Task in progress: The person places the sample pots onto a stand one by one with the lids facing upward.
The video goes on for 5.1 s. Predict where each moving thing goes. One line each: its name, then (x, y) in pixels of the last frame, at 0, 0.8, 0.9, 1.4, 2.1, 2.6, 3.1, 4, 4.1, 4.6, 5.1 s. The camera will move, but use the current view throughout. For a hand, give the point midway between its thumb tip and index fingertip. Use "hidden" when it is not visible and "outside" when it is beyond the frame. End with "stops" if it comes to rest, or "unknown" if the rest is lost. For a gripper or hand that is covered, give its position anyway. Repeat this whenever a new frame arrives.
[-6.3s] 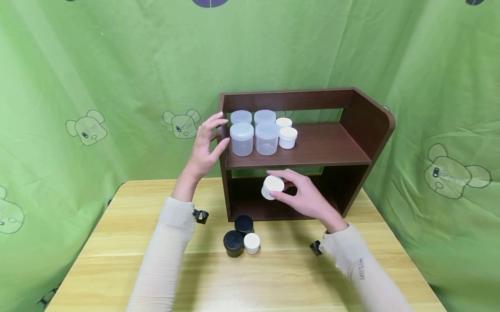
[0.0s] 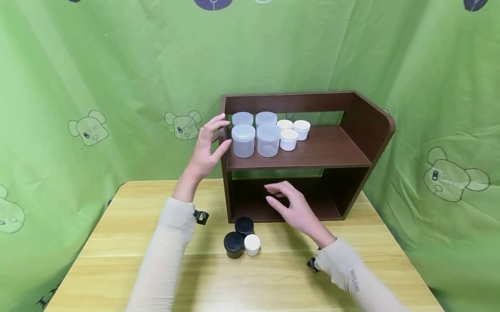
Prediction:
small white pot: (252, 244) (252, 244) (252, 245) (252, 245) (256, 236) (257, 226) (262, 210) (287, 169) (291, 163) (308, 143) (310, 137)
right hand: (278, 192) (265, 237) (264, 241) (262, 243) (267, 234) (267, 224) (272, 209) (298, 166) (303, 161) (318, 141) (320, 133)

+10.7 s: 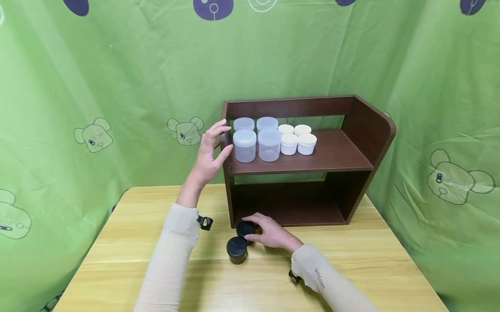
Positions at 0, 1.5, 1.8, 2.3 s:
black pot: (247, 231) (260, 203) (268, 189) (293, 158)
right hand: (256, 226) (271, 198) (281, 184) (310, 154)

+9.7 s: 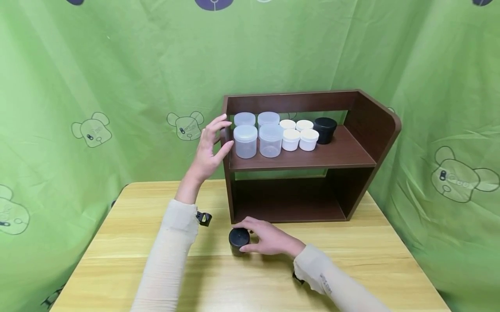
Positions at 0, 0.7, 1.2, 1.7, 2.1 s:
black pot: (239, 241) (250, 219) (263, 198) (289, 170) (319, 146)
right hand: (248, 237) (258, 215) (273, 193) (301, 164) (330, 142)

